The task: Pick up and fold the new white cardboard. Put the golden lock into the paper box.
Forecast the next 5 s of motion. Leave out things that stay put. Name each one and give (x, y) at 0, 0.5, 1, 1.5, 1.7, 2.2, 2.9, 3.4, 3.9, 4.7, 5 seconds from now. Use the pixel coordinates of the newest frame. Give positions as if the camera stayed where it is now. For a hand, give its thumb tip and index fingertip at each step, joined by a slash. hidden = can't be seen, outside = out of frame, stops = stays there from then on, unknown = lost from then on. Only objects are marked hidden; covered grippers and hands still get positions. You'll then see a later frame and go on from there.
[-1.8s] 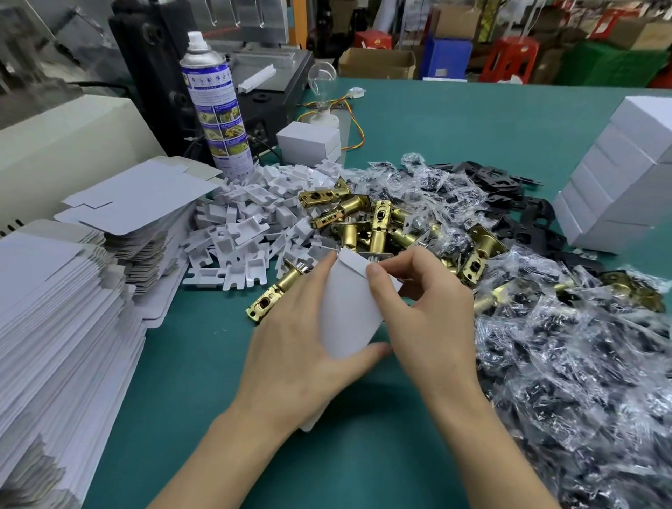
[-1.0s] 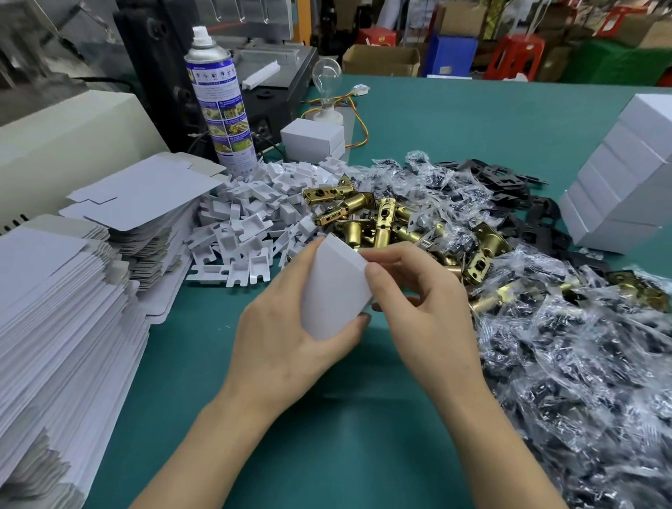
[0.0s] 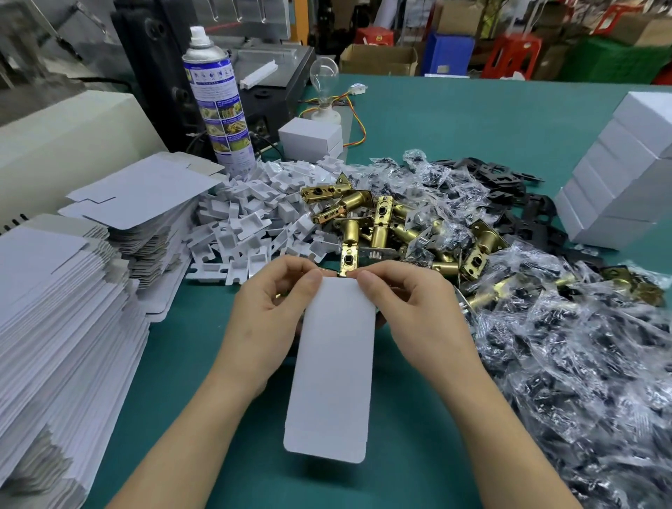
white paper box: (336, 341) (342, 342) (310, 308) (356, 295) (374, 300) (378, 304) (367, 302) (377, 307) stops
golden lock latch: hidden hidden hidden (314, 307) (314, 301) (308, 288) (258, 186) (385, 237) (395, 255) (401, 294) (401, 294)
left hand: (316, 270)/(320, 276) (318, 274)/(333, 275) (298, 274)/(304, 281) (300, 262)/(324, 280) (311, 278)/(313, 273) (313, 292)/(304, 266) (278, 85)/(251, 86) (432, 222)/(401, 202) (436, 250)/(400, 240) (244, 232)/(265, 189) (267, 269)/(258, 242)
right hand: (365, 274)/(350, 280) (366, 279)/(354, 288) (361, 317)/(330, 260) (357, 313)/(356, 271) (358, 303)/(360, 257) (431, 239)/(404, 218) (361, 316)/(359, 265) (356, 314)/(368, 279) (359, 312)/(362, 267) (368, 298)/(373, 267) (436, 240)/(389, 231)

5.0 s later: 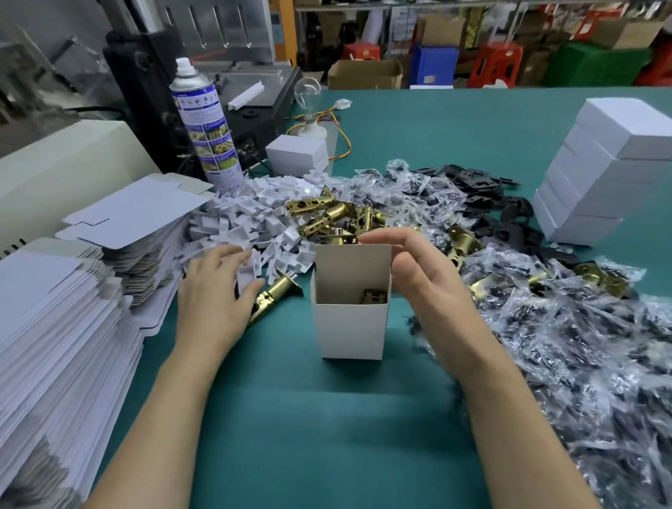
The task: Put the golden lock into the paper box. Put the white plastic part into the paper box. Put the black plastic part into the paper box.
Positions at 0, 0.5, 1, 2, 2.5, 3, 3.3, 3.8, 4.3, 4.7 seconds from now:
white plastic part: hidden (238, 271) (331, 241) hidden hidden hidden hidden hidden hidden hidden
black plastic plate: hidden hidden hidden hidden hidden hidden hidden (482, 171) (389, 217) (383, 218)
left hand: (256, 280)/(247, 255) (251, 266)/(248, 260) (317, 230)/(321, 203) (372, 353)/(374, 303) (385, 350)/(378, 304) (381, 345)/(379, 303) (377, 347)/(377, 299) (291, 254)/(339, 277) (318, 277)/(316, 283) (344, 310)/(349, 261)
right hand: (394, 245)/(361, 239) (401, 230)/(359, 239) (400, 231)/(363, 243) (419, 217)/(416, 217) (487, 213)/(487, 224) (476, 221)/(478, 226) (489, 224)/(478, 223) (517, 176)/(491, 162) (427, 216)/(398, 208) (425, 214)/(395, 210)

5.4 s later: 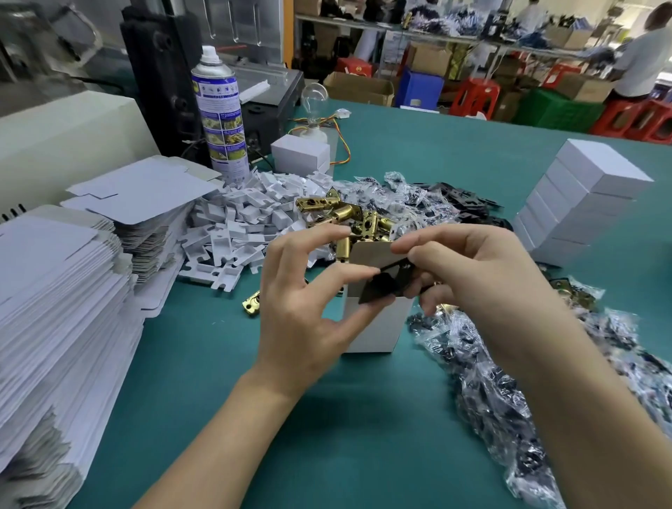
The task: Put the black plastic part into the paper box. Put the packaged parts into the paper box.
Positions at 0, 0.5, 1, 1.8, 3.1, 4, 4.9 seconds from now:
golden lock latch: (394, 292) (394, 292) hidden hidden (379, 292) (386, 305) (402, 311)
black plastic plate: (386, 281) (394, 244) (368, 287) (364, 286) hidden hidden hidden
small clear bag of parts: hidden hidden hidden hidden (423, 323) (436, 307) (400, 288)
left hand: (382, 281)/(362, 266) (389, 294)/(338, 212) (396, 330)/(387, 288) (389, 314)/(387, 281) (388, 318)/(382, 283) (391, 339)/(378, 306) (397, 342)/(369, 306)
right hand: (415, 253)/(395, 256) (410, 243)/(411, 239) (381, 273)/(374, 276) (378, 272)/(368, 271) (408, 336)/(404, 299) (430, 294)/(419, 288) (419, 292)/(423, 285)

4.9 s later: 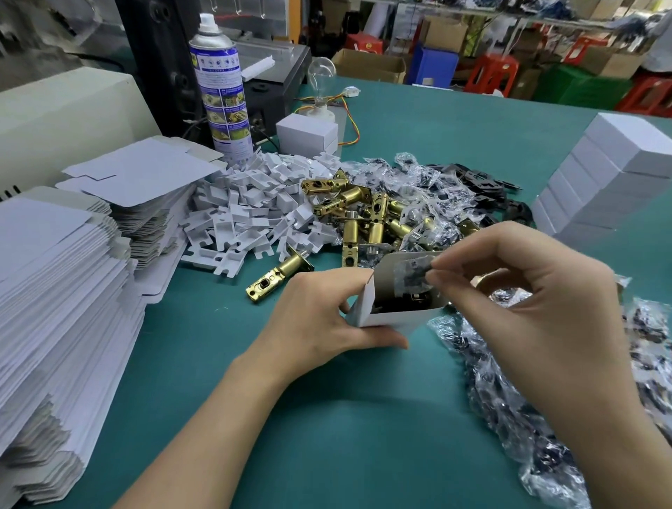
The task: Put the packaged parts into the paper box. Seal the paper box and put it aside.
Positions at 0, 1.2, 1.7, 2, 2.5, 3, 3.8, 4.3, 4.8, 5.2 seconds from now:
white paper box: (394, 306) (401, 309) (391, 310) (389, 308) (387, 302) (376, 305) (378, 307) stops
golden lock latch: (414, 300) (415, 303) (414, 304) (413, 309) (405, 285) hidden hidden hidden hidden hidden
small clear bag of parts: (413, 276) (559, 264) hidden hidden hidden hidden hidden hidden hidden hidden
left hand: (407, 333)/(378, 294) (405, 347)/(399, 279) (407, 352)/(406, 276) (404, 342)/(402, 280) (403, 324)/(391, 288) (352, 246)/(376, 243) (370, 250)/(391, 237) (377, 262)/(380, 233) (394, 290)/(389, 254) (384, 279)/(381, 263)
right hand: (434, 280)/(439, 272) (548, 243)/(550, 237) (385, 358)/(358, 318) (379, 362)/(375, 335) (421, 245)/(393, 243) (403, 254)/(400, 220) (361, 272)/(387, 220) (404, 274)/(388, 265) (400, 261)/(406, 259) (405, 266)/(393, 260)

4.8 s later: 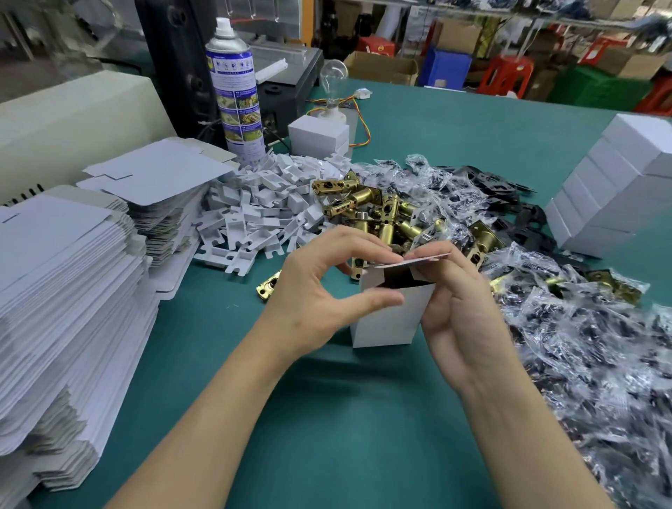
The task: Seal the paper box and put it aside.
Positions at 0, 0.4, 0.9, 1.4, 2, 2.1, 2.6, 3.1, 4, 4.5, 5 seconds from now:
white paper box: (393, 310) (397, 303) (398, 305) (398, 308) (400, 312) (401, 311) (401, 311) (402, 306) (367, 272) (395, 149) (326, 101)
left hand: (404, 290)/(399, 254) (394, 279)/(391, 263) (385, 265)/(392, 254) (378, 260)/(388, 257) (386, 288)/(392, 262) (388, 289)/(392, 262) (385, 283)/(398, 269) (384, 275)/(394, 263) (318, 235)/(325, 238) (336, 248)/(346, 250) (376, 270)/(382, 268)
right hand: (411, 262)/(416, 260) (415, 267)/(403, 261) (417, 265)/(406, 264) (414, 271)/(400, 258) (421, 275)/(398, 270) (422, 270)/(398, 270) (411, 296)/(394, 271) (416, 271)/(409, 277) (327, 330)/(379, 257) (384, 185)/(422, 152) (334, 123)/(351, 99)

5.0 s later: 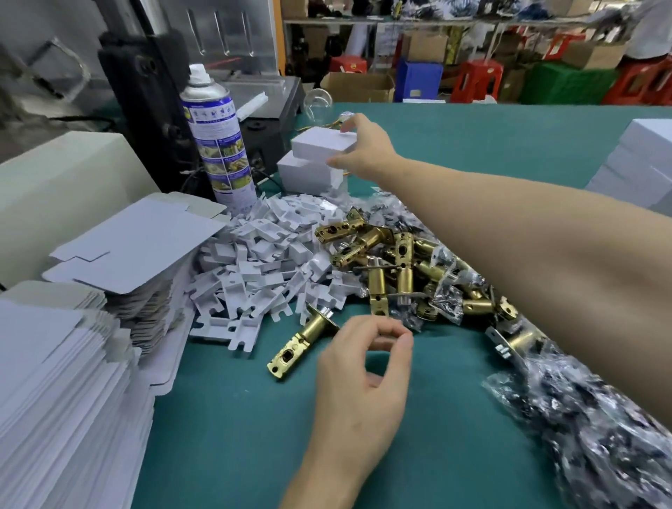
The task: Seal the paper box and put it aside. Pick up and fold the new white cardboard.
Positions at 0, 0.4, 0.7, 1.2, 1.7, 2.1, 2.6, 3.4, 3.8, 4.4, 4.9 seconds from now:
white paper box: (323, 146) (303, 154) (341, 162) stops
white cardboard box blank: (139, 240) (139, 240) (139, 240) (118, 239) (211, 138) (425, 373) (401, 412) (384, 435) (403, 418) (434, 360) (432, 358)
left hand: (408, 337)/(415, 335) (421, 348)/(428, 348) (415, 344)/(425, 345) (380, 370)/(373, 373) (363, 337)/(383, 359) (352, 287)/(369, 270) (361, 302)/(385, 291) (349, 304)/(359, 339) (329, 295)/(340, 339) (441, 371)/(415, 321) (448, 355)/(437, 310)
right hand: (328, 159)/(342, 131) (311, 172)/(322, 147) (294, 133)/(307, 113) (162, 260)/(129, 262) (262, 151)/(252, 150) (440, 307)/(434, 275) (426, 333)/(436, 309) (384, 375)/(340, 367) (385, 373)/(363, 355) (438, 335)/(423, 308) (440, 328)/(429, 298)

